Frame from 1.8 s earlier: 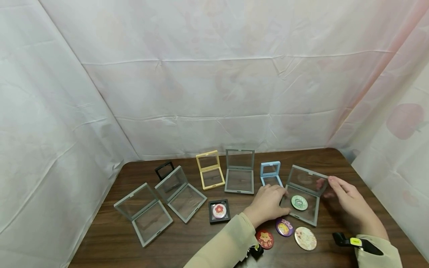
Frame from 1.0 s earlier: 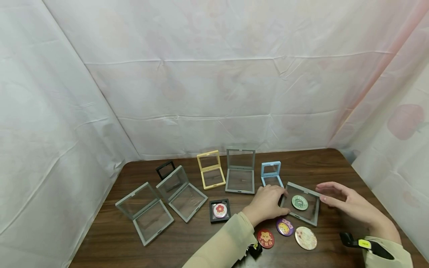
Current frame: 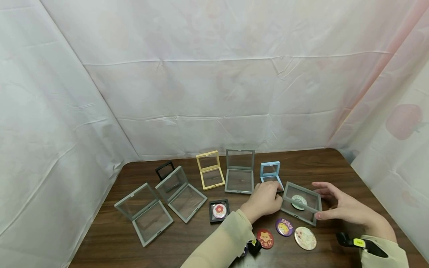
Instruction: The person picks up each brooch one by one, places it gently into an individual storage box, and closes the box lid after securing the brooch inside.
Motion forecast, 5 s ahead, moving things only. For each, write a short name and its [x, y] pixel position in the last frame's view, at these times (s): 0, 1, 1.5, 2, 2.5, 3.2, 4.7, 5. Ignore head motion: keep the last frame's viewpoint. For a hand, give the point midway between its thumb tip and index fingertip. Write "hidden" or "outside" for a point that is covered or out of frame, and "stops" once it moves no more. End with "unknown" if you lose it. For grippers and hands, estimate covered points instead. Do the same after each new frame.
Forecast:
left hand: [280, 195] [292, 200] [290, 202] [289, 201] [289, 201] [288, 201] [286, 203] [283, 204]
right hand: [316, 199] [313, 205] [311, 206] [310, 205] [310, 204] [310, 205] [312, 203] [313, 202]

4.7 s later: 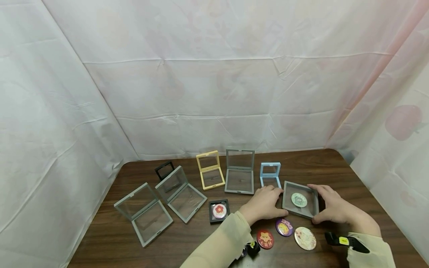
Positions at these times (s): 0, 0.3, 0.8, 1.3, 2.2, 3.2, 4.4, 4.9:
left hand: [286, 203] [283, 205] [268, 205] [258, 201] [258, 203] [263, 208] [264, 218] [264, 218]
right hand: [312, 203] [313, 202] [318, 201] [318, 201] [314, 192] [281, 166] [279, 168] [279, 169]

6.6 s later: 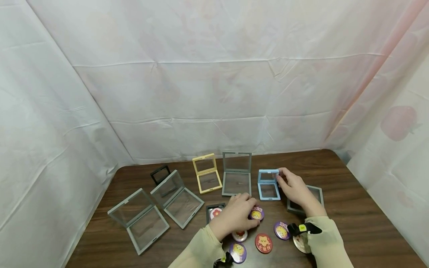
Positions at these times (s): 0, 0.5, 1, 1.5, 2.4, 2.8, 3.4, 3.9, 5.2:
purple and yellow round brooch: [257, 214] [258, 207] [259, 201] [264, 195] stops
left hand: [259, 216] [261, 209] [261, 203] [265, 198] [267, 198] [266, 198] [265, 197] [262, 197] [257, 200]

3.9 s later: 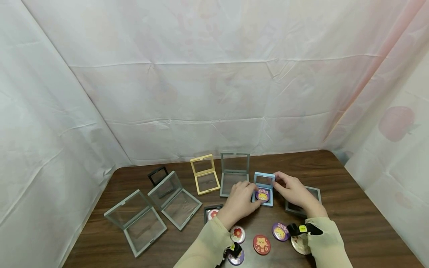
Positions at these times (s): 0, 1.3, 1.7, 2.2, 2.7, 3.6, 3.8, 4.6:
small blue display box: [263, 188] [263, 190] [263, 192] [263, 194] [263, 195] [264, 195] [264, 197] [262, 200]
right hand: [272, 183] [270, 181] [270, 184] [270, 189] [270, 191] [268, 196] [269, 198] [266, 202]

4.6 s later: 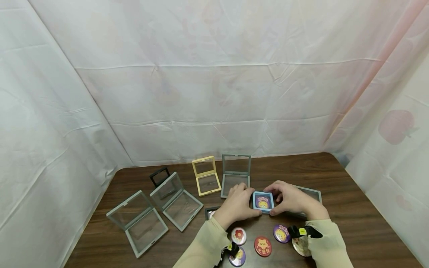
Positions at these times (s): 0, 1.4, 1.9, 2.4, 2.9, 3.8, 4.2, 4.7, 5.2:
small blue display box: [263, 202] [263, 202] [263, 202] [263, 202] [263, 202] [262, 201] [265, 199] [270, 198] [271, 197]
left hand: [258, 204] [258, 204] [258, 205] [258, 205] [257, 203] [257, 203] [257, 202] [255, 202] [249, 198]
right hand: [267, 204] [269, 205] [269, 205] [269, 205] [269, 205] [269, 205] [270, 203] [275, 201] [277, 201]

